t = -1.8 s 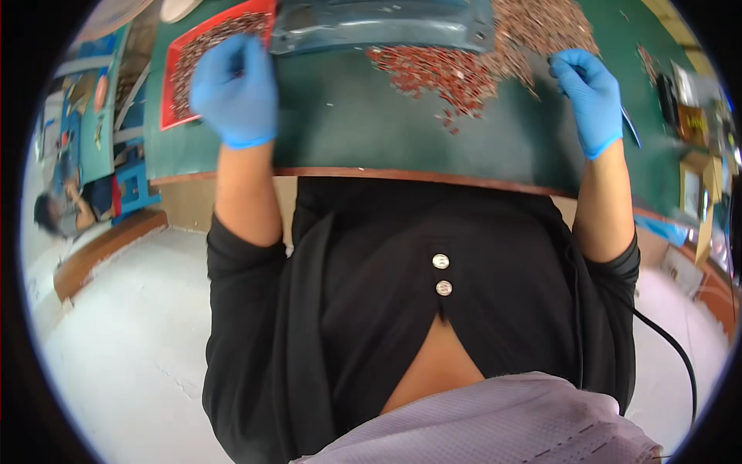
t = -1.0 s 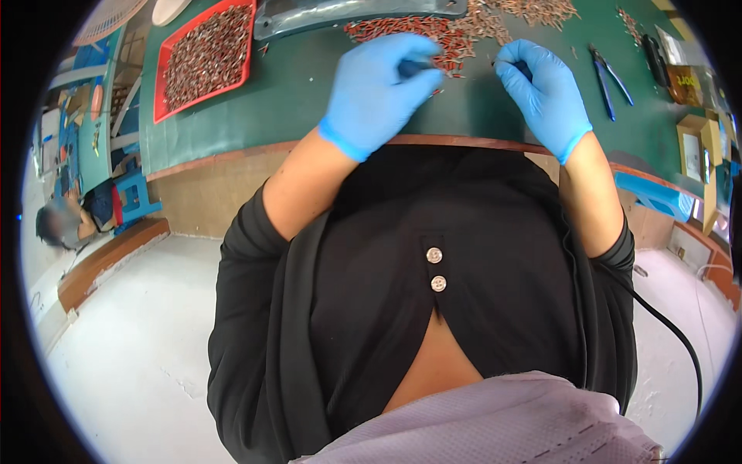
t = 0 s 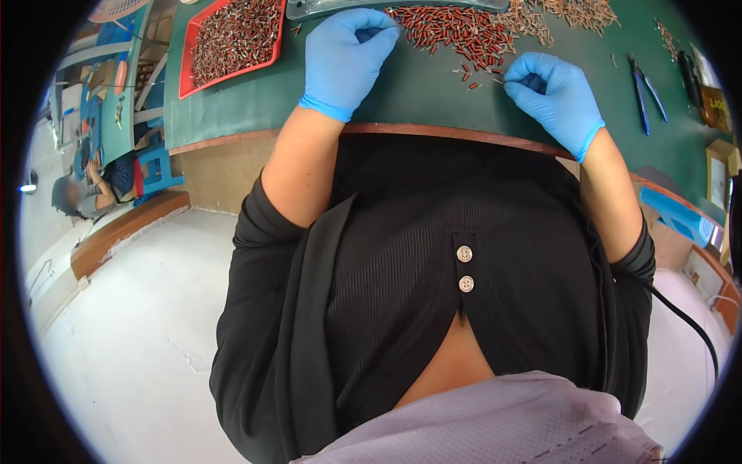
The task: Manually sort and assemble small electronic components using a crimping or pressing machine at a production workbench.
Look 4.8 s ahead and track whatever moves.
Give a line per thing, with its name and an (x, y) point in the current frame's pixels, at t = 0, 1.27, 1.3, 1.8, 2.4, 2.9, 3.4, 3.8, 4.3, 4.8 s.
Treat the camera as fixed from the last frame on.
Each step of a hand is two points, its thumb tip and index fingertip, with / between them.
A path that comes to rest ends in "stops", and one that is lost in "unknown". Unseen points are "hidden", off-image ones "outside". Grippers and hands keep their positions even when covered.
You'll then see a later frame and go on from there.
thin dark metal pin tool: (500, 80) (511, 67) (507, 67) (502, 75) outside hidden hidden hidden (570, 29) (551, 48)
small red sleeve component: (398, 28) (477, 37) (480, 40) (493, 75) outside hidden hidden hidden hidden hidden
left hand: (392, 30)/(392, 27) (465, 47)/(471, 34) (465, 42)/(467, 28) (481, 83)/(485, 64) outside outside outside unknown
right hand: (511, 88)/(511, 84) (523, 76)/(516, 67) (518, 76)/(507, 66) (512, 77)/(512, 65) outside outside outside outside (574, 33)/(572, 29) (565, 52)/(564, 44)

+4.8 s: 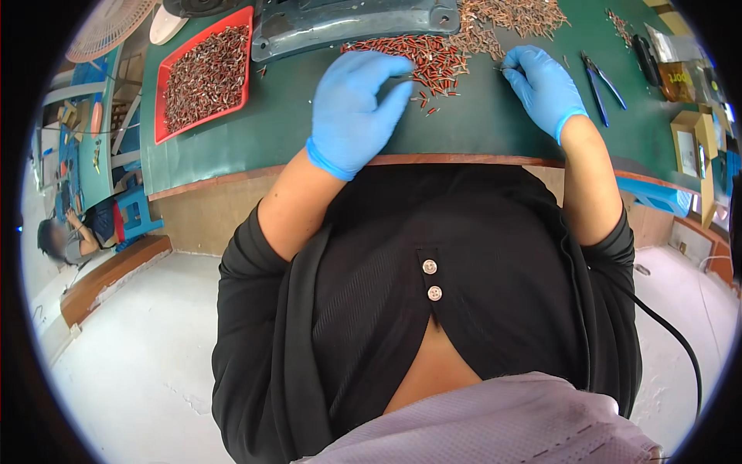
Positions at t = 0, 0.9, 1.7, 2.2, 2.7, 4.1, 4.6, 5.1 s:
thin dark metal pin tool: (502, 68) (466, 94) (463, 102) (469, 99) (414, 71) hidden hidden hidden
small red sleeve component: hidden hidden hidden hidden (402, 79) outside outside outside
left hand: (400, 84)/(404, 64) (402, 93)/(403, 86) (443, 84)/(440, 81) (449, 104)/(451, 103) (395, 88)/(388, 78) outside outside outside
right hand: (515, 70)/(514, 63) (471, 100)/(471, 94) (476, 105)/(473, 95) (472, 106)/(489, 92) (422, 64)/(419, 59) outside outside outside

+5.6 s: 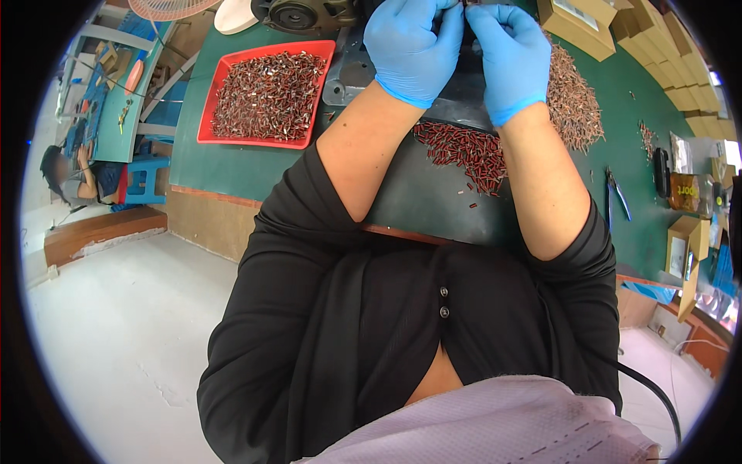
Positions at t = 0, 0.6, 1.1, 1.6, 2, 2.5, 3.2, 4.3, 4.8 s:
thin dark metal pin tool: hidden (565, 190) (555, 184) (535, 206) (513, 230) (501, 242) (501, 241) (522, 234) (530, 264)
left hand: (459, 6)/(459, 4) (317, 117)/(312, 112) (440, 183)/(440, 177) (458, 207)/(461, 203) (482, 235)/(489, 225) (488, 253)/(493, 240) (492, 254)/(499, 242) (500, 240)/(495, 233) (517, 265)/(522, 263)
right hand: (471, 13)/(472, 15) (568, 191)/(567, 183) (559, 192)/(561, 183) (554, 202)/(555, 196) (521, 236)/(514, 221) (511, 247)/(501, 232) (505, 248)/(500, 237) (526, 241)/(525, 232) (530, 265)/(538, 267)

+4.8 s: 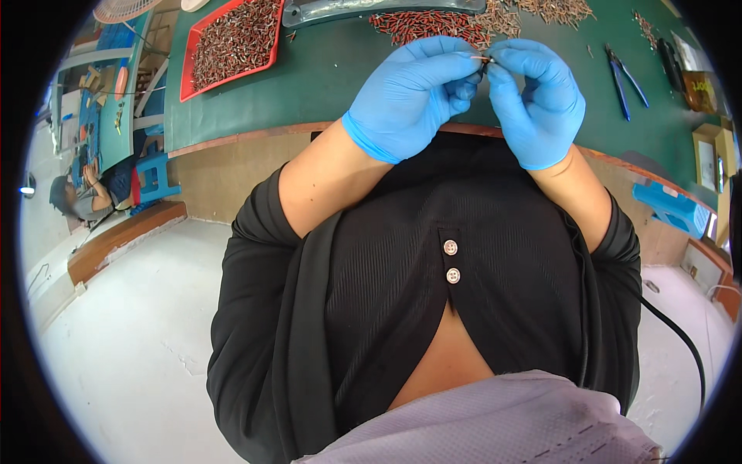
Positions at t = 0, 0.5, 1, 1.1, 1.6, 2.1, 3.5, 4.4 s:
thin dark metal pin tool: (489, 61) (439, 12) hidden hidden hidden hidden (517, 108) hidden
left hand: (467, 60)/(474, 57) (419, 23)/(416, 10) outside outside outside outside (227, 129)/(221, 127) (179, 148)/(180, 148)
right hand: (493, 67)/(499, 58) (448, 7)/(443, 4) outside outside outside outside (520, 112)/(521, 110) (480, 159)/(487, 154)

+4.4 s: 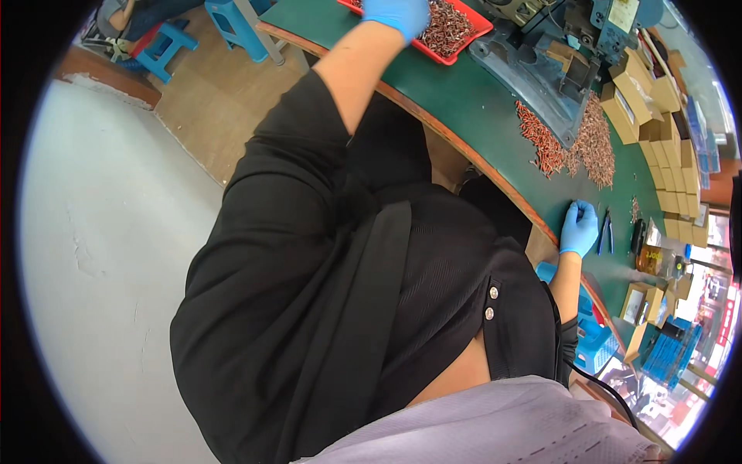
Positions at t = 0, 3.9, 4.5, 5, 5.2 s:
right hand: (574, 205)/(576, 205) (580, 183)/(584, 183) (606, 150)/(610, 144) (597, 156)/(599, 150) (594, 156)/(596, 152)

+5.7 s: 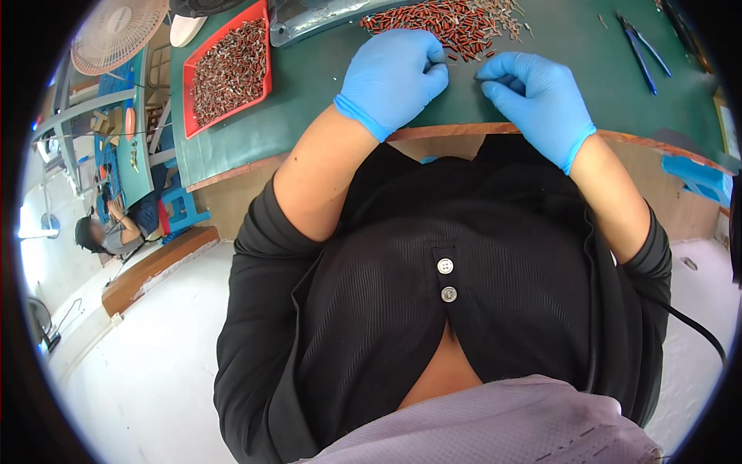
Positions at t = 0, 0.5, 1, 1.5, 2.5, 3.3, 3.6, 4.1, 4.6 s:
thin dark metal pin tool: (478, 79) (453, 74) (445, 72) (477, 51) (427, 100) (449, 28) (453, 20) (410, 32) outside
small red sleeve component: hidden hidden hidden hidden hidden hidden hidden (408, 44) outside
left hand: (436, 66)/(434, 62) (436, 77)/(446, 72) (433, 85)/(431, 70) (433, 45)/(431, 37) (405, 92)/(415, 82) (400, 63)/(399, 55) (411, 44)/(407, 43) (400, 58)/(399, 44) (296, 9)/(297, 0)
right hand: (491, 82)/(488, 68) (459, 83)/(452, 61) (457, 84)/(450, 68) (482, 57)/(482, 45) (438, 102)/(431, 91) (459, 37)/(457, 23) (461, 30)/(460, 17) (417, 43)/(414, 31) outside

